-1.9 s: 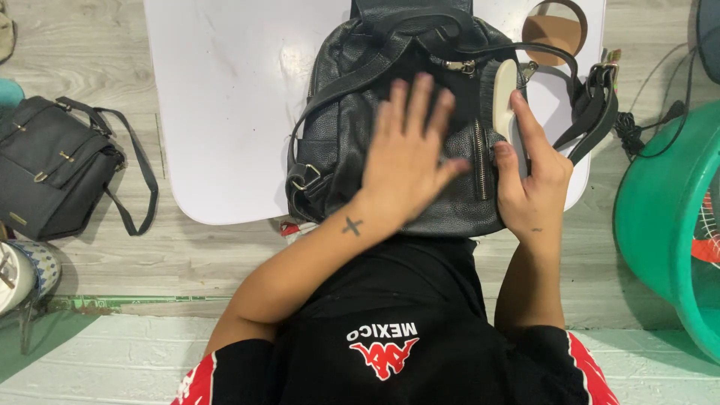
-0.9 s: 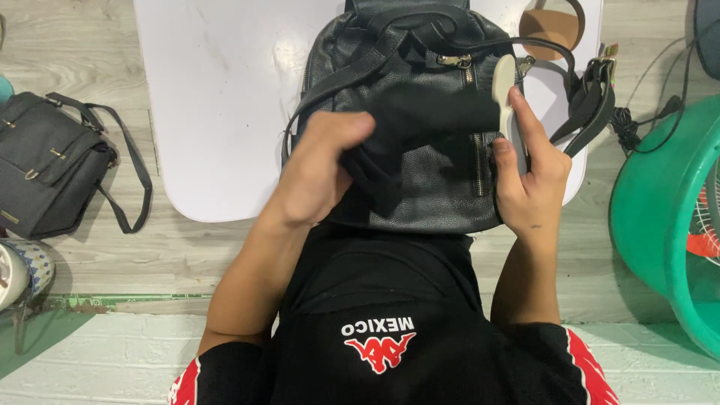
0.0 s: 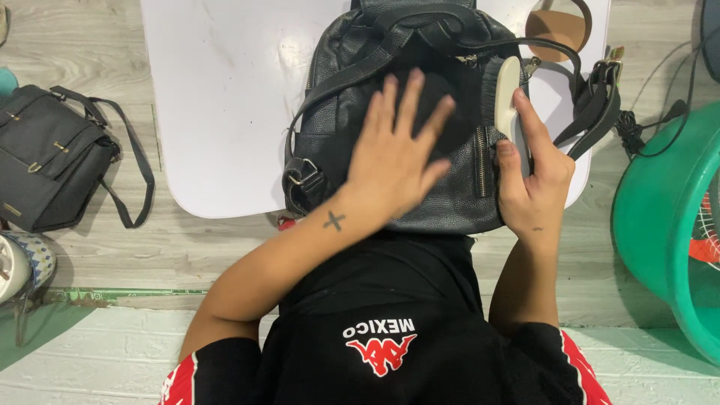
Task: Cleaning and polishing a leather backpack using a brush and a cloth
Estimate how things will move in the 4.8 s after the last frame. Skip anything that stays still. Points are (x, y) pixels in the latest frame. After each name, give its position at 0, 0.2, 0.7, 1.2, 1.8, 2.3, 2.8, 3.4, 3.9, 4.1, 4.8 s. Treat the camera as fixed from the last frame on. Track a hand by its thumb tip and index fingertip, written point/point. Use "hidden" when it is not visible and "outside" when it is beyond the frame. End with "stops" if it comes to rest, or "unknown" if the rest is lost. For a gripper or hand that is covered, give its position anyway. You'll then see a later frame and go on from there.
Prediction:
black leather backpack: (405, 119) (405, 119) (405, 119) (408, 117) (387, 109) (368, 108) (367, 107) (375, 107) stops
black cloth: (425, 107) (428, 130) (433, 109) (427, 109) (341, 98) (384, 109) (383, 114) (245, 85) (247, 98) stops
white cleaning brush: (506, 101) (509, 100) (527, 98) (526, 104) (477, 93) (473, 88) (472, 92) (390, 113) (376, 71) (340, 189) (359, 170)
left hand: (452, 166)/(457, 104) (467, 195)/(477, 135) (457, 173)/(453, 106) (441, 159)/(440, 95) (365, 104)/(369, 55) (425, 157)/(428, 93) (406, 153)/(418, 102) (256, 115)/(236, 65) (287, 124)/(253, 79) (282, 123)/(254, 80) (280, 123)/(257, 80)
right hand: (508, 140)/(519, 99) (509, 139)/(522, 98) (523, 139)/(545, 96) (518, 143)/(541, 104) (474, 140)/(492, 96) (469, 133)/(491, 91) (468, 137)/(491, 97) (407, 148)/(398, 111) (396, 132)/(369, 98) (369, 184)/(335, 160) (384, 199)/(352, 161)

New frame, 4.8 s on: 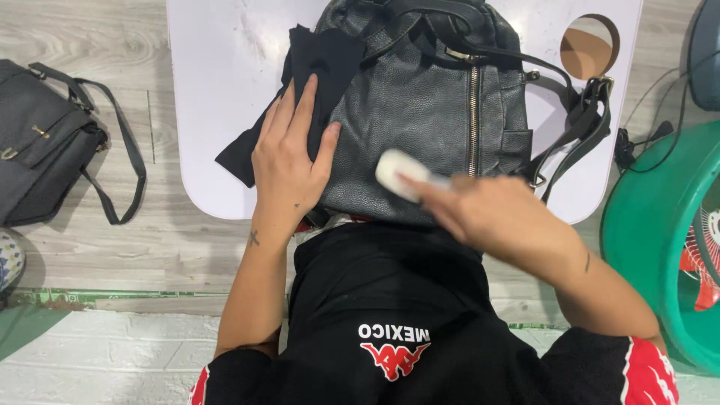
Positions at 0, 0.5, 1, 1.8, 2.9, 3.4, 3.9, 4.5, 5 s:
white cleaning brush: (407, 177) (380, 188) (421, 109) (403, 151) (448, 124) (414, 74) (419, 102) (447, 89) (458, 111)
left hand: (333, 124)/(313, 78) (334, 125)/(314, 79) (331, 124)/(313, 80) (345, 121)/(328, 73) (344, 121)/(315, 71) (344, 121)/(317, 74) stops
right hand: (431, 207)/(400, 167) (410, 205)/(381, 182) (453, 148)/(425, 119) (418, 176)/(390, 133) (451, 147)/(421, 102) (404, 100)/(389, 55) (439, 138)/(408, 96) (467, 123)/(434, 79) (487, 145)/(441, 98)

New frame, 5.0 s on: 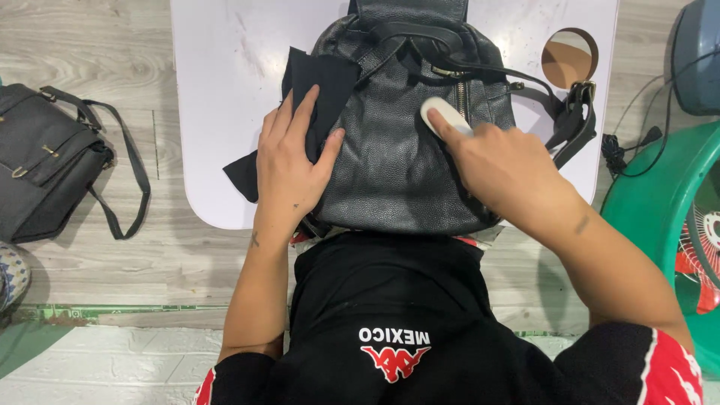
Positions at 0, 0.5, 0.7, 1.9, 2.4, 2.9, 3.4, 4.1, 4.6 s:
black cloth: (302, 110) (303, 111) (302, 112) (348, 134) (339, 120) (338, 118) (336, 115) stops
white cleaning brush: (447, 119) (439, 144) (415, 99) (414, 206) (389, 187) (412, 182) (424, 170) (399, 99) (417, 100)
left hand: (337, 131)/(316, 88) (339, 130)/(317, 87) (339, 131)/(317, 87) (366, 155)/(371, 128) (340, 139)/(348, 114) (340, 138)/(347, 113) (336, 137)/(341, 111) stops
right hand: (475, 150)/(430, 107) (457, 173)/(422, 128) (423, 131)/(397, 88) (433, 233)/(406, 203) (406, 218)/(384, 185) (423, 212)/(405, 179) (435, 194)/(417, 164) (407, 140)/(398, 101) (427, 128)/(414, 95)

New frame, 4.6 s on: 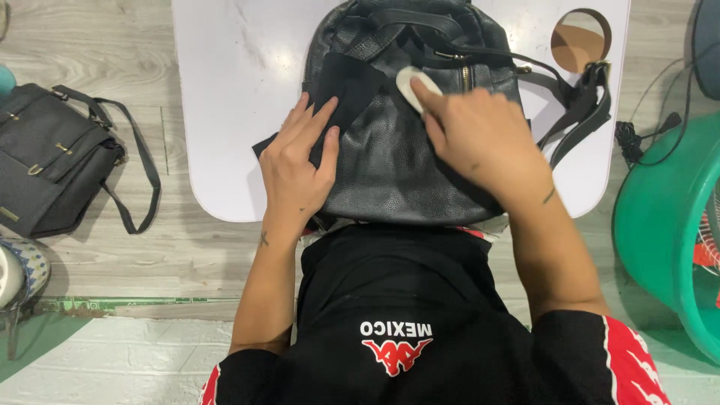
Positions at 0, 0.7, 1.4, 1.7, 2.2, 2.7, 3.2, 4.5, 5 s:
white cleaning brush: (419, 90) (434, 77) (406, 71) (451, 153) (437, 144) (405, 98) (392, 82) (444, 78) (439, 66)
right hand: (429, 119)/(416, 85) (437, 115)/(433, 75) (413, 114)/(402, 68) (449, 183)/(438, 138) (443, 180)/(428, 130) (424, 139)/(398, 88) (416, 120)/(382, 75) (452, 122)/(440, 71) (446, 110)/(432, 55)

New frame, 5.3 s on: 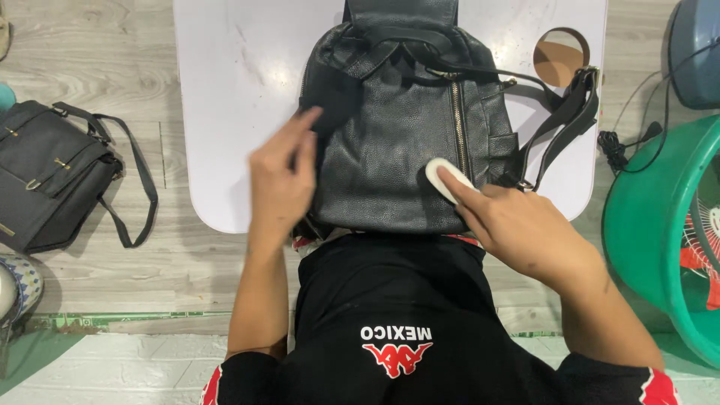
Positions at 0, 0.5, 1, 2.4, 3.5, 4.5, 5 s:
black leather backpack: (403, 124) (403, 124) (402, 125) (390, 138) (384, 138) (386, 132) (374, 145)
black cloth: (324, 107) (254, 92) (272, 100) stops
white cleaning brush: (450, 181) (450, 172) (413, 136) (347, 114) (383, 91) (494, 95) (390, 127)
left hand: (304, 133)/(313, 109) (303, 99)/(286, 67) (326, 115)/(314, 102) (314, 168)/(306, 193) (306, 180)/(309, 199) (294, 134)/(279, 108) (305, 130)/(294, 96)
right hand: (462, 213)/(438, 167) (463, 206)/(444, 159) (422, 167)/(401, 124) (356, 156)/(340, 139) (392, 127)/(380, 101) (480, 129)/(470, 93) (402, 157)/(381, 123)

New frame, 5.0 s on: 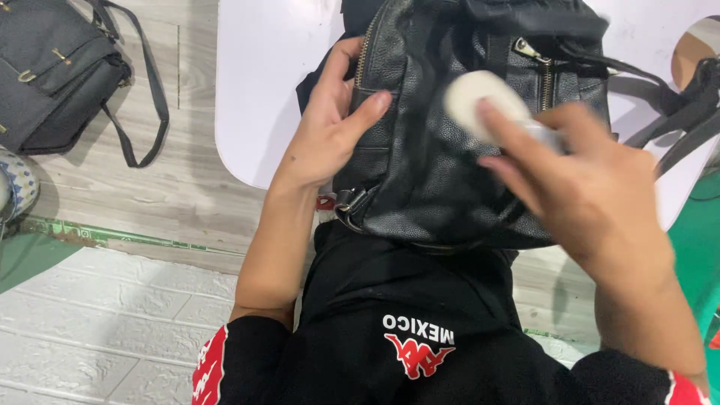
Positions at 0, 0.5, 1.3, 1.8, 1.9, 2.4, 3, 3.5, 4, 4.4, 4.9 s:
black leather backpack: (461, 126) (458, 131) (489, 123) (500, 126) (502, 126) (511, 119) (490, 118) (492, 117) (499, 118) (498, 139) (498, 124)
white cleaning brush: (495, 110) (431, 36) (517, 5) (528, 66) (532, 77) (457, 213) (447, 143) (432, 138) (427, 126) outside (415, 138)
left hand: (390, 93)/(380, 39) (390, 128)/(388, 57) (407, 108)/(420, 73) (399, 112)/(430, 83) (402, 117)/(433, 89) (414, 151)/(440, 108) (417, 161)/(413, 55) (412, 161)/(416, 77) (409, 153)/(413, 71) (416, 150)/(422, 59) (408, 148)/(411, 66)
right hand: (496, 151)/(489, 103) (452, 81)/(412, 46) (523, 58)/outside (534, 103)/(524, 62) (537, 121)/(531, 70) (496, 188)/(452, 156) (500, 140)/(419, 152) (493, 126)/(430, 118) (478, 116)/(419, 107) (549, 18)/outside (462, 137)/(397, 116)

